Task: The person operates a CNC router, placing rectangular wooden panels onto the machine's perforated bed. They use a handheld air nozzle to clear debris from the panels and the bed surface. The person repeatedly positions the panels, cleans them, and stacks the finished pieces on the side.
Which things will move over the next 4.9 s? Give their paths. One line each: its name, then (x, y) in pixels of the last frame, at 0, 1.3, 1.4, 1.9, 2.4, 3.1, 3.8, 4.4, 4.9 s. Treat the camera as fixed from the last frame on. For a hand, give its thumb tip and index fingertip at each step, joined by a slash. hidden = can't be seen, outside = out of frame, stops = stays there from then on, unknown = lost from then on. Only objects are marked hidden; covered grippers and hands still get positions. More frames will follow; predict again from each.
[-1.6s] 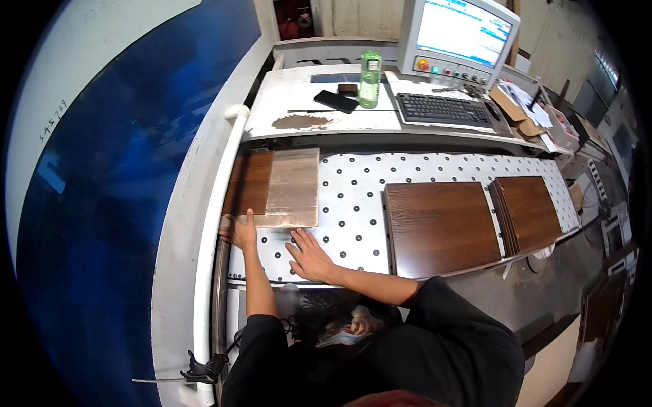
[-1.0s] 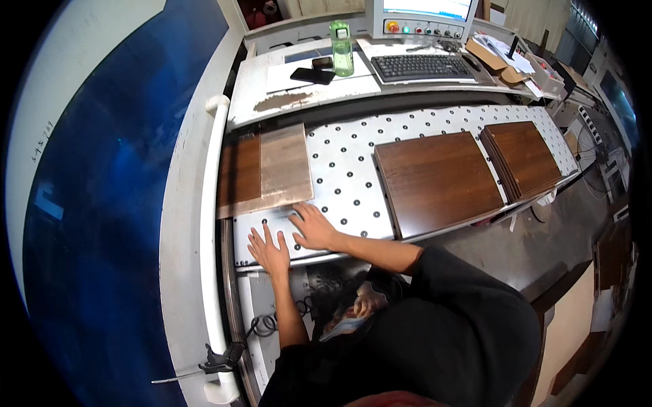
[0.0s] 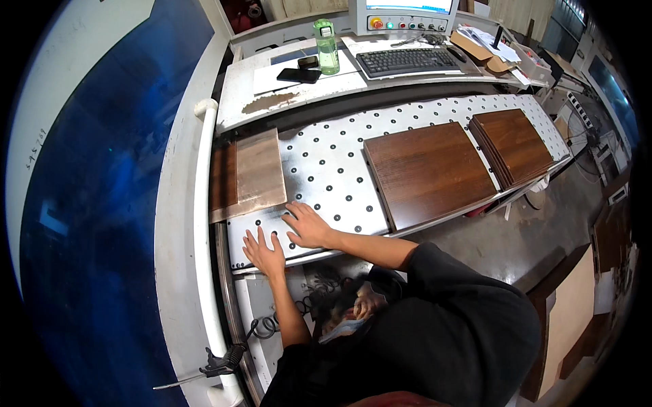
black air blow gun: (222, 362) (222, 362) (222, 362) (222, 362) (222, 362) (222, 362) (342, 310) (344, 303) (329, 289)
left hand: (273, 238)/(259, 230) (275, 237)/(260, 229) (276, 237)/(261, 229) (276, 234)/(262, 227) (277, 235)/(262, 227) (291, 366)/(247, 386) (351, 316)/(339, 311) (358, 307)/(348, 307) (344, 297)/(336, 293)
right hand: (291, 234)/(286, 217) (292, 233)/(286, 217) (292, 233)/(287, 216) (294, 232)/(287, 215) (293, 230)/(288, 216) (296, 235)/(305, 236) (297, 237)/(304, 239) (297, 239)/(302, 239) (313, 239)/(320, 236)

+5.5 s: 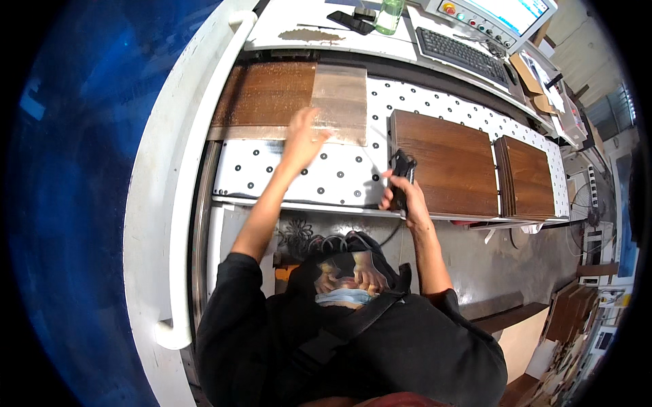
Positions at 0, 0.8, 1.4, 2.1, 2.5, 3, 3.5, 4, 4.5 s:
dark brown wooden panel: (265, 95) (281, 120) (292, 146) (292, 146) (292, 146) (295, 145) (291, 146) stops
black air blow gun: (400, 175) (372, 184) (439, 204) (379, 196) (253, 214) (230, 160) (272, 254) (164, 289) (179, 291)
left hand: (332, 135)/(315, 110) (317, 167)/(308, 146) (299, 182)/(301, 172) (340, 204)/(338, 175) (255, 210)/(260, 201) (230, 146)/(237, 150) (280, 258)/(284, 245) (170, 270)/(139, 288) (247, 165)/(226, 154)
right hand: (394, 177)/(385, 177) (366, 200)/(369, 199) (429, 213)/(428, 215) (365, 214)/(372, 197) (311, 207)/(312, 182) (338, 190)/(338, 171) (350, 184)/(350, 173) (341, 194)/(341, 178) (331, 209)/(336, 180)

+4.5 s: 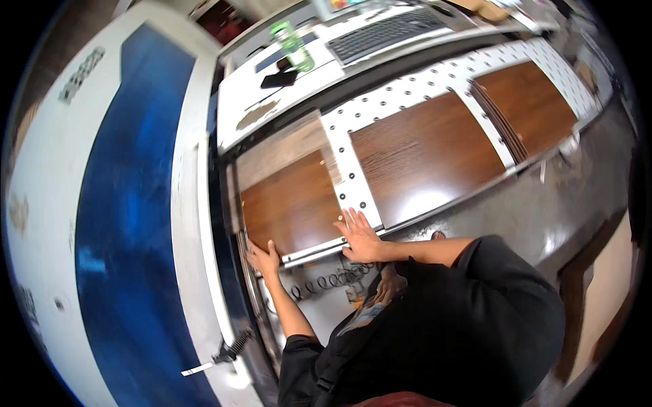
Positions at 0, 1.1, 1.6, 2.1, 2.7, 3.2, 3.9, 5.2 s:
dark brown wooden panel: (291, 206) (468, 150) (523, 124) (524, 106) (525, 98) stops
dark brown wooden panel: (426, 158) (426, 158) (426, 158) (426, 158) (422, 155) (375, 168) (264, 184) (243, 191)
light wood backing board: (280, 150) (280, 150) (280, 150) (284, 169) (273, 178) (270, 181) (299, 166) (275, 177)
left hand: (269, 238)/(251, 237) (407, 159)/(403, 162) (418, 171)/(404, 154) (304, 205)/(279, 206) (291, 206)/(266, 210) (278, 210)/(257, 213) (290, 209)/(268, 223) (254, 211)/(237, 224)
right hand: (346, 245)/(340, 219) (531, 186)/(527, 177) (539, 152)/(555, 160) (548, 131)/(560, 139) (484, 153)/(490, 137) (438, 159)/(444, 142) (345, 237)/(335, 219) (309, 204)/(299, 185)

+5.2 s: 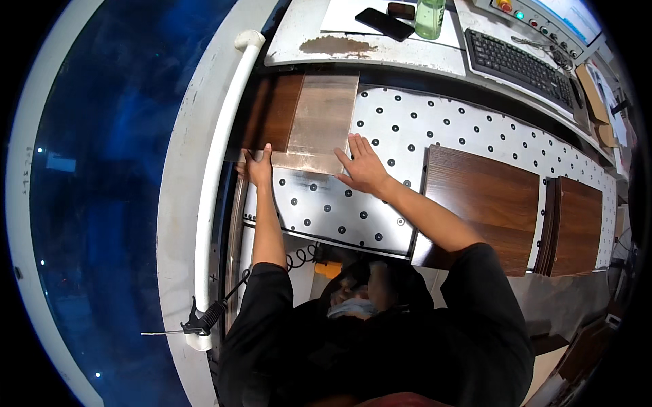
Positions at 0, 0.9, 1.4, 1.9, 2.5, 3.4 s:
dark brown wooden panel: (267, 114) (286, 113) (279, 114) (280, 113) (284, 112) (273, 120)
left hand: (270, 145)/(243, 147) (278, 144)/(253, 147) (277, 143)/(251, 148) (278, 143)/(249, 147) (281, 139)/(257, 143) (231, 335)/(209, 345)
right hand: (339, 175)/(339, 148) (292, 172)/(295, 142) (294, 172)/(294, 142) (294, 171)/(295, 141) (297, 167)/(297, 140) (316, 188)/(312, 171)

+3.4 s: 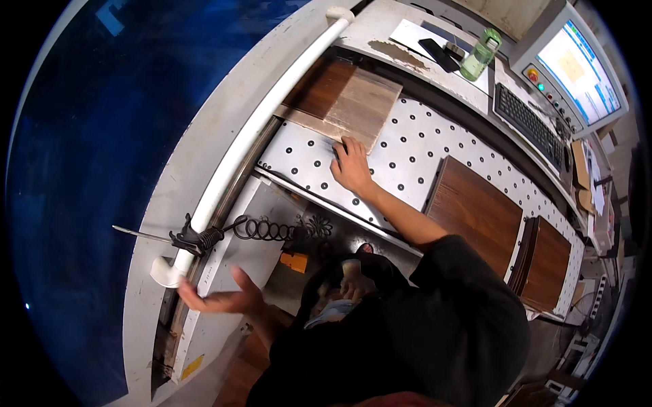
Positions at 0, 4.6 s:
black air blow gun: (196, 238) (366, 203)
left hand: (225, 268)/(190, 276) (373, 197)/(375, 181)

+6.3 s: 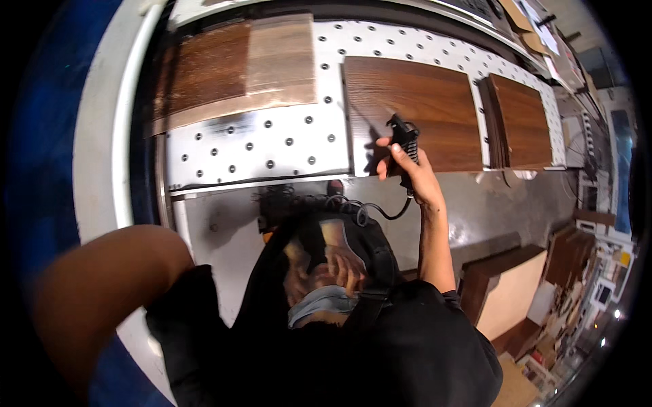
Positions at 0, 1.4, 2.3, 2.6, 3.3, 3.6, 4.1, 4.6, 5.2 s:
dark brown wooden panel: (204, 69) (204, 69) (204, 69) (204, 69) (204, 69) (237, 116) (268, 108) (367, 50) (375, 57)
black air blow gun: (404, 142) (237, 172) (213, 127) (179, 188) (147, 311) stops
right hand: (396, 145)/(383, 148) (281, 196)/(269, 150) (288, 164)/(295, 132) (289, 165)/(297, 133) (296, 164)/(314, 129) (297, 168)/(316, 134) (338, 149)/(345, 130) (449, 223)/(461, 154) (424, 226)/(426, 164)

